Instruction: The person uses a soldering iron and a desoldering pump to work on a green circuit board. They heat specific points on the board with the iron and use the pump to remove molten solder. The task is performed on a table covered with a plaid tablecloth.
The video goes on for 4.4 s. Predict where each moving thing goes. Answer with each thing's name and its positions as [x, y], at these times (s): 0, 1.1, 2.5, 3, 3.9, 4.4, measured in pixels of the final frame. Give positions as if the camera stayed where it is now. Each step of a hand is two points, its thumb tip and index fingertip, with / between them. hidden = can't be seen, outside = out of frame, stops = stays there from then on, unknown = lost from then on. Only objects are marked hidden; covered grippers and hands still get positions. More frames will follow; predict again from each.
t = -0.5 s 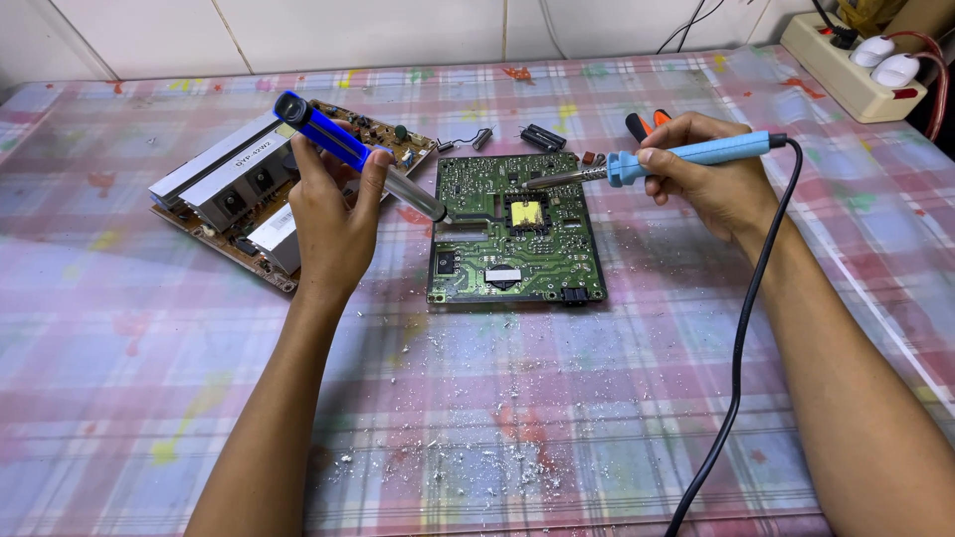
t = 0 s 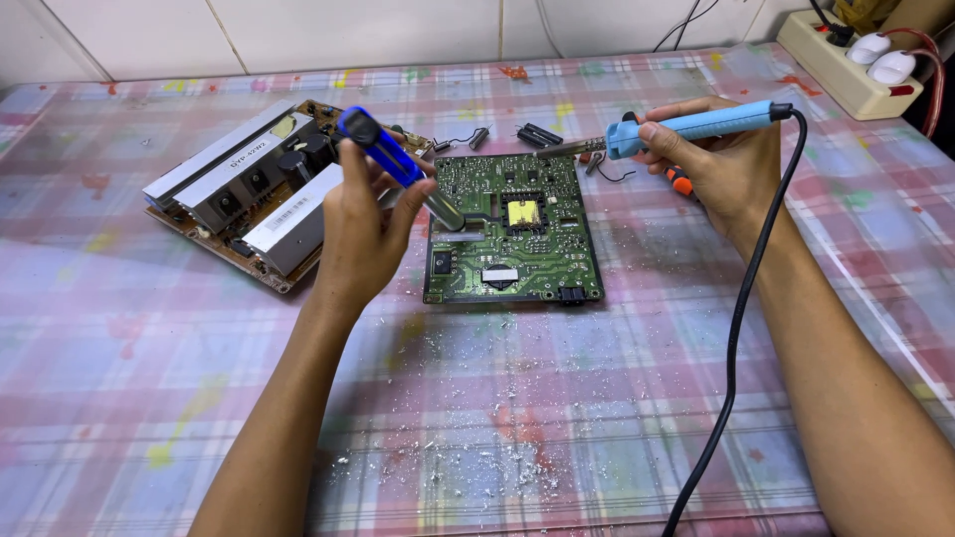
light blue soldering iron: [671, 131] [661, 149] [652, 152] [656, 152] [660, 153] [657, 163]
blue and silver desoldering pump: [403, 169] [383, 171] [320, 149] [323, 165] [318, 153] [385, 178]
green circuit board: [510, 228] [498, 244] stops
left hand: [433, 181]/[399, 147] [409, 181]/[378, 162] [345, 131]/[345, 141] [297, 141]/[330, 206] [350, 145]/[317, 113] [410, 166]/[388, 147]
right hand: [640, 127]/[644, 120] [631, 137]/[641, 146] [627, 136]/[634, 150] [629, 136]/[637, 150] [652, 136]/[661, 150] [643, 145]/[650, 152]

